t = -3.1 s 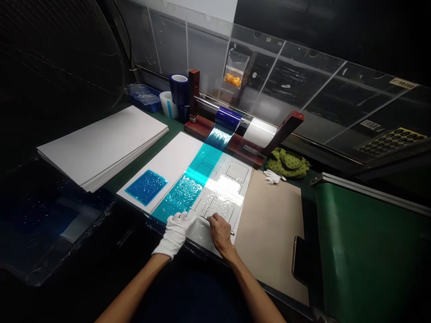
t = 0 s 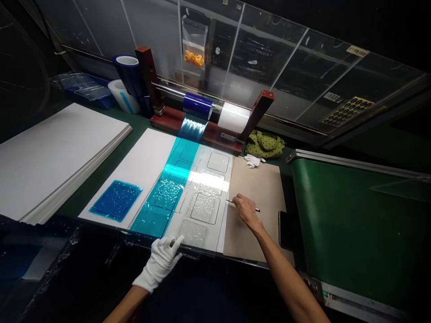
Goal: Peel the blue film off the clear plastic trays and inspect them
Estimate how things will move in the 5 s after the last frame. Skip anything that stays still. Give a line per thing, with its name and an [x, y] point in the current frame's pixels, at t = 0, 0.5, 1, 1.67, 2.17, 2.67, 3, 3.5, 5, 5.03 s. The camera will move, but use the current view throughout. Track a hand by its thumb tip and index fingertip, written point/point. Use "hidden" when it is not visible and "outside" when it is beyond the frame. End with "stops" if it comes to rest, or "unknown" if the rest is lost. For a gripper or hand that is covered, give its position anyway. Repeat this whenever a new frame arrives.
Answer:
utility knife: [242, 205] [247, 227] [240, 223] [234, 225] [231, 226] [220, 225] [218, 225] [223, 223] [226, 203] [226, 203]
clear plastic tray with film: [195, 233] [191, 234] [169, 167] hidden hidden [185, 155] stops
clear plastic tray with film: [204, 207] [204, 207] [204, 207] [204, 207] [204, 207] [204, 207] [204, 207] hidden [191, 125] [191, 125]
left hand: [177, 250]/[182, 237] [171, 240]/[184, 240] [169, 171]/[164, 173] unknown
right hand: [237, 201]/[234, 205] [241, 221]/[236, 220] [242, 225]/[238, 223] [234, 225]/[232, 223] [232, 225]/[229, 225] [221, 224]/[220, 226] [219, 225]/[219, 228] [223, 223]/[223, 227] [226, 202]/[226, 207] [227, 201]/[227, 207]

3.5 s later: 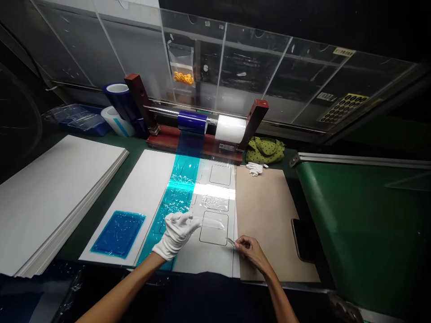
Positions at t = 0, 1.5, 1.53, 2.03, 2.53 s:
utility knife: [236, 244] [235, 220] [235, 220] [234, 212] [247, 217]
right hand: [235, 244]/[236, 248] [235, 219]/[236, 224] [236, 218]/[236, 223] [238, 212]/[235, 214] [249, 218]/[248, 218]

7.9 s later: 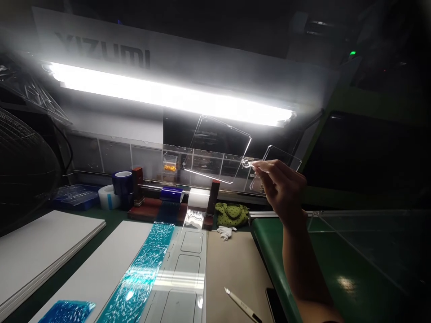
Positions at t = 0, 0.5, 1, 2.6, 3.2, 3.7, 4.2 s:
clear plastic tray: [217, 151] [138, 196] hidden hidden outside [56, 288] outside
clear plastic tray: [277, 169] [209, 192] [77, 166] outside [81, 256] [141, 253] [165, 289]
small clear plastic sprue: [248, 163] [176, 189] outside hidden outside [99, 258] [136, 289]
right hand: [255, 172]/[249, 169] [187, 195]/[181, 194] [13, 196]/outside outside [93, 299]/[89, 205] [141, 273]/[114, 216] outside/[171, 243]

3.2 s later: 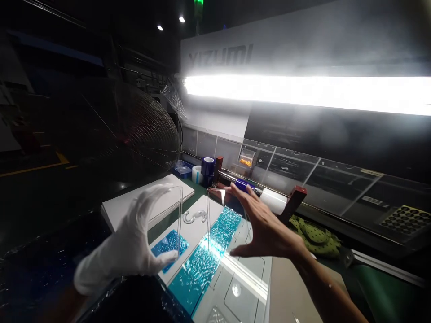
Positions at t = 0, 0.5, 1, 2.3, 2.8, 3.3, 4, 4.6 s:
clear plastic tray: [165, 220] [197, 229] [218, 268] [223, 294] outside outside outside outside
clear plastic tray: [226, 221] [252, 236] [264, 279] [288, 274] stops
small clear plastic sprue: [195, 216] [222, 223] [239, 260] hidden hidden hidden hidden hidden
left hand: [181, 246]/[173, 188] [204, 241]/[205, 201] [225, 299]/[223, 234] [231, 313]/[216, 274] outside/[279, 287] outside/[309, 318] outside outside/[289, 295]
right hand: [228, 254]/[230, 186] [251, 253]/[242, 199] [275, 321]/[271, 240] [301, 305]/[304, 299] outside outside outside outside

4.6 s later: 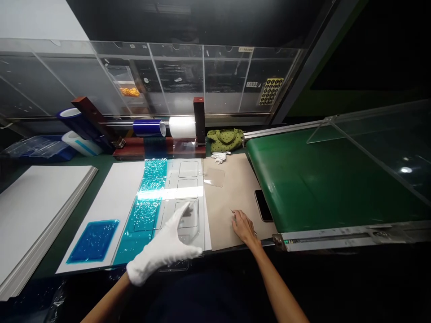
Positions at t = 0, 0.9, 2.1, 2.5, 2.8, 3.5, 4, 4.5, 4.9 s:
clear plastic tray: [188, 224] [178, 233] [182, 217] stops
clear plastic tray: [215, 178] [215, 178] [215, 178] [215, 178] [213, 173] [204, 217] [202, 228] [205, 228] [207, 225]
small clear plastic sprue: hidden hidden hidden hidden hidden [209, 210] [208, 217] [209, 222] [212, 219]
left hand: [201, 245]/[191, 203] [133, 233]/[169, 226] [97, 287]/[127, 270] [87, 284]/[121, 267] [82, 282]/[119, 266] [202, 233]/[174, 193] [205, 242]/[205, 202] [210, 243]/[205, 203] [211, 235]/[207, 204]
right hand: [234, 219]/[232, 213] [179, 240]/[178, 205] [175, 227]/[174, 206] [195, 184]/[200, 175] [199, 169]/[203, 168] [222, 197]/[217, 201] [208, 210]/[204, 216] [212, 211]/[207, 220] [214, 211]/[213, 219]

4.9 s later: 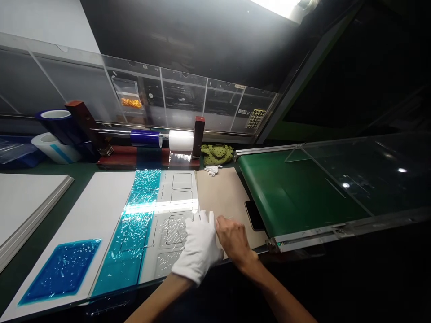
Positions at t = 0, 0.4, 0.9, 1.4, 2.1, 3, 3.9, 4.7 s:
utility knife: [235, 232] [235, 232] [235, 232] [235, 232] [232, 226] [222, 261] [230, 265] [241, 253]
clear plastic tray: [207, 237] [207, 237] [190, 232] [190, 245] [190, 247] [206, 274] [215, 266] [217, 255]
small clear plastic sprue: [220, 227] [221, 225] [231, 259] hidden hidden hidden hidden hidden
left hand: [218, 243]/[212, 214] [219, 249]/[214, 212] [203, 244]/[193, 214] [187, 227]/[194, 221] [208, 263]/[192, 219] [219, 310]/[219, 227] [235, 303]/[236, 224] [224, 272]/[230, 216]
right hand: [221, 220]/[219, 229] [224, 218]/[220, 226] [235, 250]/[229, 255] unknown

